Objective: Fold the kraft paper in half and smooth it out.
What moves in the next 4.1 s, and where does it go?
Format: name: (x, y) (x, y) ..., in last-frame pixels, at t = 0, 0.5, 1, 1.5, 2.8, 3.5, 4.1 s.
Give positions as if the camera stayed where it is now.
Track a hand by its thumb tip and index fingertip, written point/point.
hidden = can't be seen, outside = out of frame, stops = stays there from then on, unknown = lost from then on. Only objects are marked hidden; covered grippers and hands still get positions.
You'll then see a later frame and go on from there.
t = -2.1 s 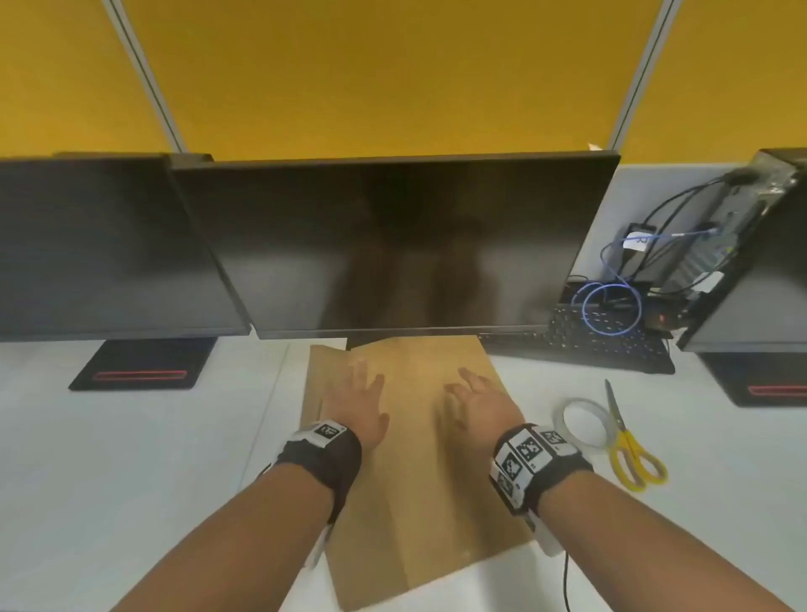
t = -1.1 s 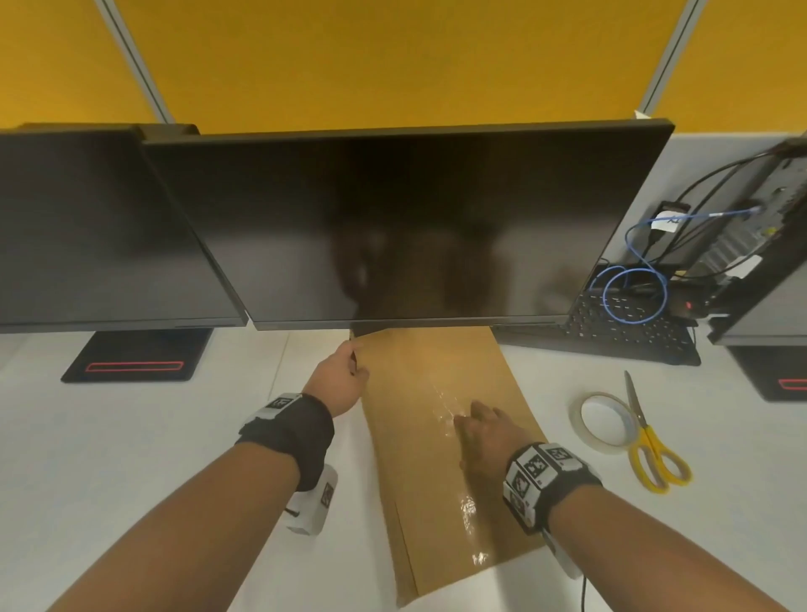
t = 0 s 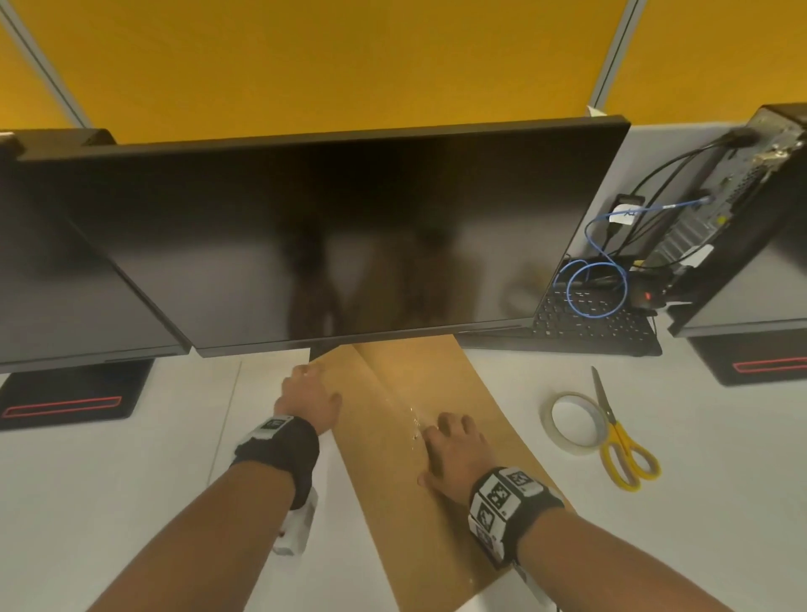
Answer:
brown kraft paper: (422, 464) (418, 462) (408, 471) (388, 496) (421, 426) (391, 487) (387, 489)
left hand: (339, 392)/(322, 370) (333, 406)/(306, 389) (343, 415)/(322, 384) (306, 426)/(312, 382) (272, 375)/(259, 371) (267, 416)/(265, 413) (377, 473)/(373, 438)
right hand: (419, 479)/(426, 432) (415, 486)/(425, 438) (394, 421)/(394, 396) (298, 380)/(282, 336) (541, 297)/(552, 294) (493, 398)/(508, 381) (419, 463)/(417, 424)

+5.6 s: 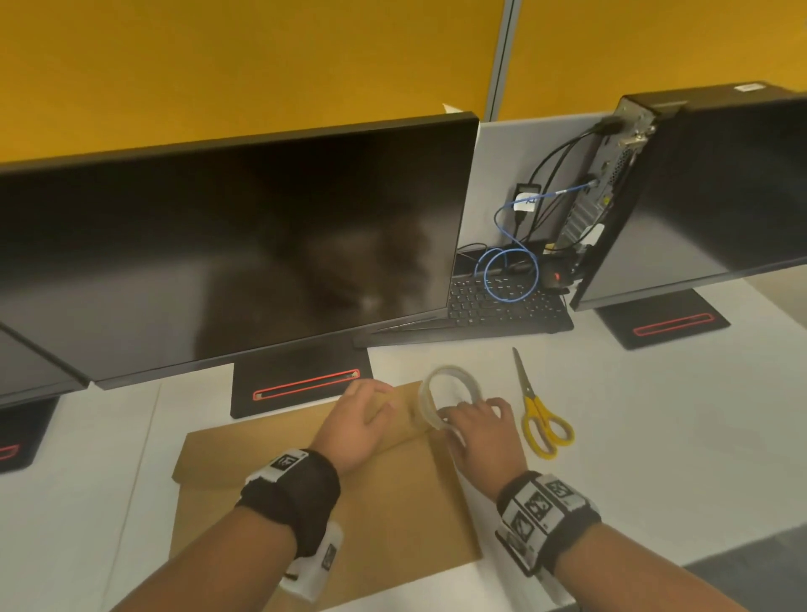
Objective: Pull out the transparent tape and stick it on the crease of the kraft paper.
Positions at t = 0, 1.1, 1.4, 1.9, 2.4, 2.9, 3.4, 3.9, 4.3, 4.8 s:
roll of transparent tape: (450, 397) (336, 417) (337, 424) (333, 424) (333, 421) (310, 422) (294, 435) (291, 443) (262, 462) (244, 474)
left hand: (394, 401)/(394, 390) (329, 391)/(334, 398) (338, 393)/(339, 395) (346, 405)/(343, 387) (335, 389)/(320, 427) (340, 408)/(308, 423) (318, 407)/(287, 433) (304, 405)/(278, 436) (301, 417)/(258, 451) (280, 431)/(248, 461)
right hand: (449, 431)/(439, 424) (349, 421)/(353, 398) (333, 393)/(334, 378) (356, 391)/(357, 397) (383, 380)/(381, 387) (401, 378)/(405, 386) (435, 386)/(425, 392) (446, 394)/(440, 400) stops

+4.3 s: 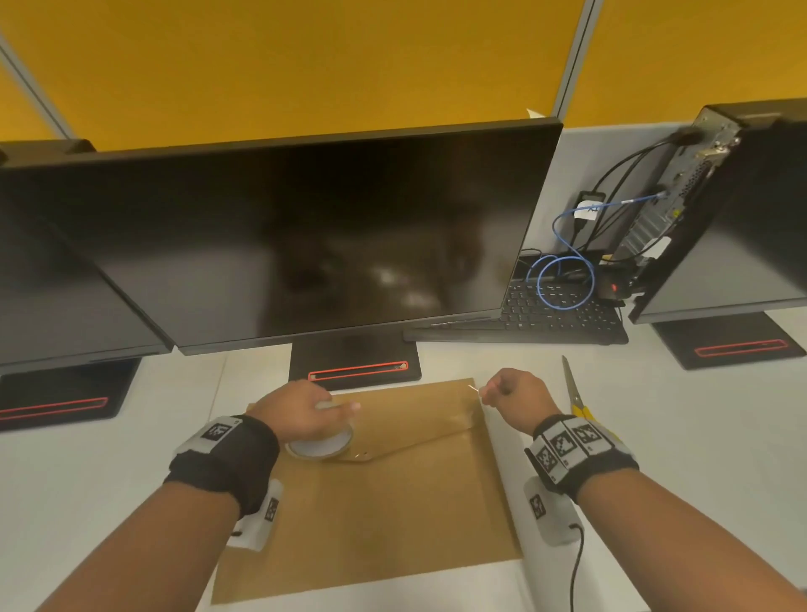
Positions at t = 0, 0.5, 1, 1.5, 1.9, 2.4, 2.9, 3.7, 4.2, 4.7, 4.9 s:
roll of transparent tape: (320, 435) (303, 445) (301, 434) (283, 460) (286, 470) (293, 477) hidden hidden hidden (287, 458) (285, 457)
left hand: (358, 399)/(317, 425) (336, 410)/(307, 433) (319, 397)/(290, 431) (323, 431)/(286, 447) (328, 446)/(327, 443) (337, 451)/(339, 446) (337, 455)/(335, 453) (334, 453)/(327, 458) (335, 453)/(330, 460) (369, 455)/(337, 454) (362, 460)/(334, 453)
right hand: (495, 392)/(486, 398) (495, 391)/(489, 399) (497, 395)/(495, 404) (496, 403)/(496, 411) (488, 410)/(493, 417) (486, 418)/(493, 422) (486, 419)/(491, 425) (495, 415)/(490, 419) (487, 417)/(478, 425) (408, 466)/(386, 457) (400, 475)/(371, 460)

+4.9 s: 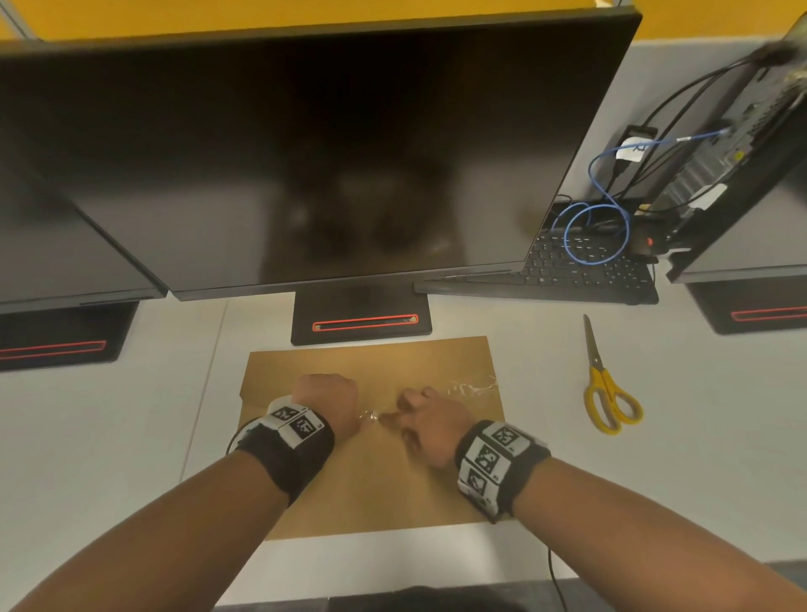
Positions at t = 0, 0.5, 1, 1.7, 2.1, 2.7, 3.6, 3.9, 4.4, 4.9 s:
roll of transparent tape: (289, 409) hidden hidden (320, 396) (320, 396) (320, 396) (323, 443) (320, 444) (323, 421) (326, 398)
left hand: (369, 414)/(339, 406) (372, 410)/(342, 398) (374, 413)/(346, 404) (375, 409)/(427, 399) (381, 417)/(429, 400) (390, 415)/(419, 400) (358, 429)/(355, 407) (359, 430)/(354, 413) (379, 419)/(377, 391) (380, 419)/(398, 387)
right hand: (407, 430)/(377, 414) (406, 428)/(374, 412) (455, 414)/(422, 403) (468, 399)/(460, 387) (497, 387)/(487, 379) (432, 412)/(411, 397) (407, 427)/(368, 417) (404, 424)/(372, 409) (550, 379)/(547, 340) (579, 393)/(574, 364)

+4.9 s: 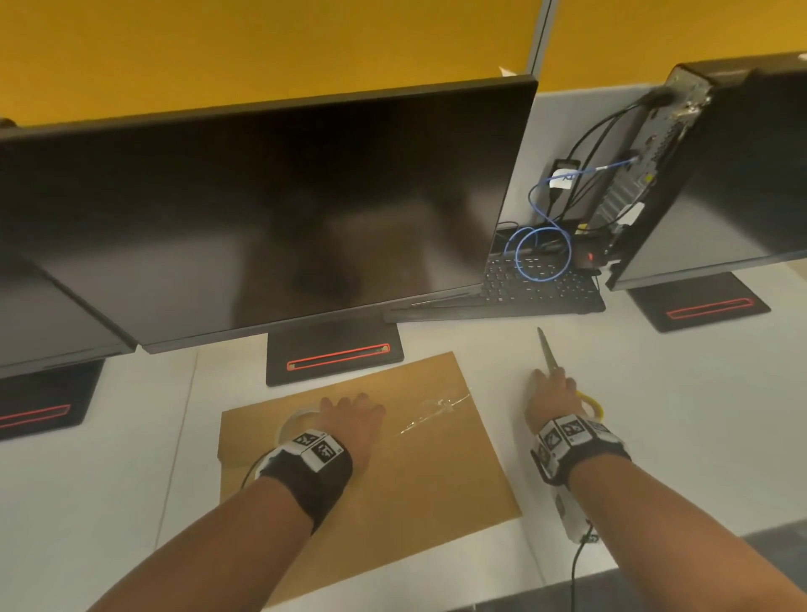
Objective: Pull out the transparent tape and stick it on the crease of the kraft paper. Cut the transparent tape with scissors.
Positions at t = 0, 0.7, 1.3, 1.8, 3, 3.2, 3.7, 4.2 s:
roll of transparent tape: (304, 433) (304, 433) (306, 447) (309, 459) (302, 473) (301, 474) (302, 468) (304, 464)
yellow-handled scissors: (564, 385) (548, 396) (430, 419) (399, 449) (413, 469) (400, 480) (387, 471) (392, 466)
left hand: (361, 449)/(377, 415) (419, 450)/(442, 404) (360, 436)/(360, 408) (321, 437)/(334, 421) (311, 444)/(329, 447) (311, 443)/(330, 447) (316, 443)/(333, 446) (315, 437)/(333, 442)
right hand: (546, 401)/(539, 374) (548, 402)/(539, 380) (436, 422)/(414, 399) (410, 463)/(389, 436) (438, 476)/(398, 454) (424, 484)/(383, 463) (408, 473)/(370, 451) (413, 468)/(371, 455)

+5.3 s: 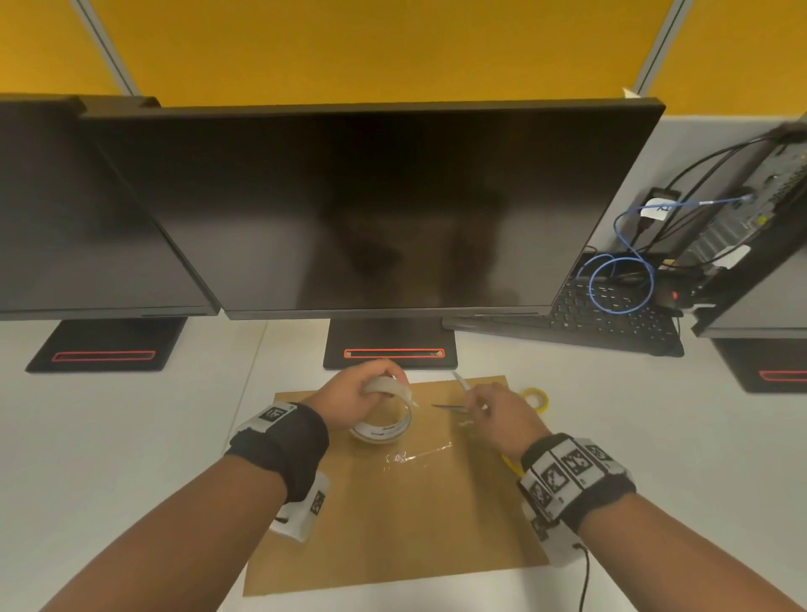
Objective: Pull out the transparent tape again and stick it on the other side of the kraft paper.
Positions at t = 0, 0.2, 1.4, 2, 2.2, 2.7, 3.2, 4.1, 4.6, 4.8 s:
roll of transparent tape: (382, 410) (387, 407) (381, 416) (347, 429) (340, 428) (327, 425) (323, 426) (272, 435) (254, 425) (256, 423)
left hand: (390, 389)/(407, 386) (390, 386)/(408, 382) (403, 392)/(407, 385) (382, 412)/(344, 417) (371, 410)/(338, 423) (344, 411)/(331, 424) (343, 413)/(325, 421) (312, 410)/(272, 418) (284, 406)/(252, 418) (284, 414)/(249, 422)
right hand: (471, 402)/(463, 400) (434, 382)/(421, 406) (414, 414)/(420, 386) (408, 420)/(417, 399) (424, 426)/(420, 407) (410, 436)/(395, 426) (409, 444)/(403, 447) (413, 454)/(404, 460) (415, 453)/(406, 459) (410, 459)/(401, 467)

